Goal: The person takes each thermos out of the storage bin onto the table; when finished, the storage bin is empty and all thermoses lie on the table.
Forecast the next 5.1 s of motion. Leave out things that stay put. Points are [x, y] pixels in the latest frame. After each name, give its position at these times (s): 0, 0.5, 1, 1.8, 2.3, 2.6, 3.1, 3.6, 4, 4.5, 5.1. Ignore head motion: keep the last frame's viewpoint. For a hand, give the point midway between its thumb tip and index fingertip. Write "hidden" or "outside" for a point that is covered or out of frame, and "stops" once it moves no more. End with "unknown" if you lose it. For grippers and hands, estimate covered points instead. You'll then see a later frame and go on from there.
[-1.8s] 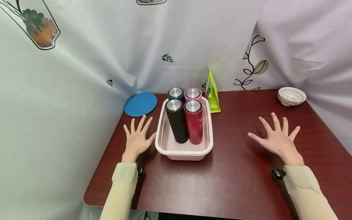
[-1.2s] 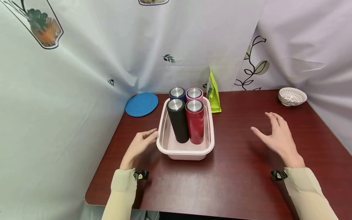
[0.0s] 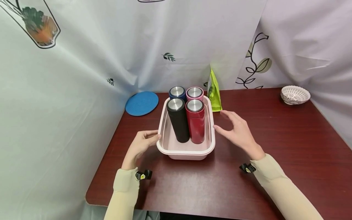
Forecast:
red thermos: [196, 123] [196, 123] [196, 122] [197, 122] [197, 122] [199, 121] [202, 119] [209, 116] [220, 111] [238, 102] [235, 100]
right hand: [216, 120] [199, 120] [193, 120] [194, 120] [193, 119] [195, 118] [199, 117] [206, 115] [218, 112] [236, 102] [234, 99]

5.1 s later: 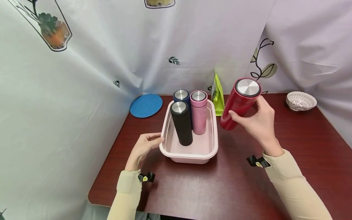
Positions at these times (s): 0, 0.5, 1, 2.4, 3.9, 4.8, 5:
red thermos: [239, 105] [235, 109] [236, 111] [236, 110] stops
right hand: [237, 103] [234, 106] [236, 109] [237, 105] [230, 111] [209, 109] [206, 109]

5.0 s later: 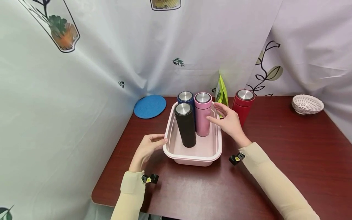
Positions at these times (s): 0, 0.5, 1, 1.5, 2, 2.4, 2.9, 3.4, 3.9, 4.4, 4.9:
pink thermos: [203, 115] [203, 115] [203, 115] [203, 115] [203, 116] [203, 116] [205, 116] [208, 117] [211, 117] [218, 114] [231, 114]
right hand: [210, 110] [203, 109] [200, 109] [200, 110] [200, 110] [201, 111] [202, 112] [205, 116] [209, 117] [216, 115] [230, 114]

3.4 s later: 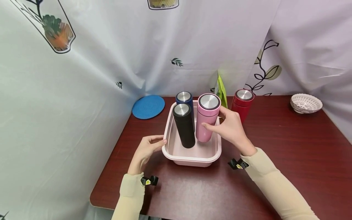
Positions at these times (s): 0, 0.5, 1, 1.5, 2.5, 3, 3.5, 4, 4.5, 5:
pink thermos: [207, 118] [211, 119] [218, 116] [232, 116] [256, 121] [258, 120] [262, 119] [268, 116] stops
right hand: [204, 117] [209, 118] [216, 116] [230, 115] [256, 120] [258, 118] [263, 117] [269, 113] stops

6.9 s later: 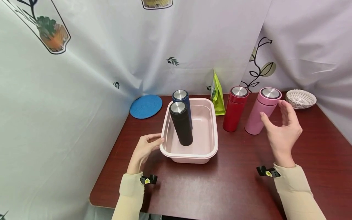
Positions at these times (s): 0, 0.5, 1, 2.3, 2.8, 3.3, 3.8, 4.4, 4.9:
right hand: [272, 107] [260, 107] [240, 110] [197, 119] [190, 118] [185, 119] [181, 120] [181, 123] [182, 124]

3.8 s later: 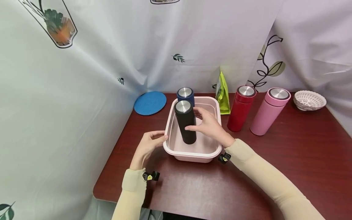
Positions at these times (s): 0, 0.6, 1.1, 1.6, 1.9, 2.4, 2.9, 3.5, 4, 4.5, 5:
black thermos: [186, 122] [188, 123] [189, 124] [192, 123] [195, 122] [201, 121] [211, 116] [227, 107] [243, 103] [255, 104] [260, 109]
right hand: [186, 119] [186, 121] [186, 123] [190, 120] [193, 122] [199, 120] [210, 116] [228, 109] [244, 107] [258, 107] [263, 109]

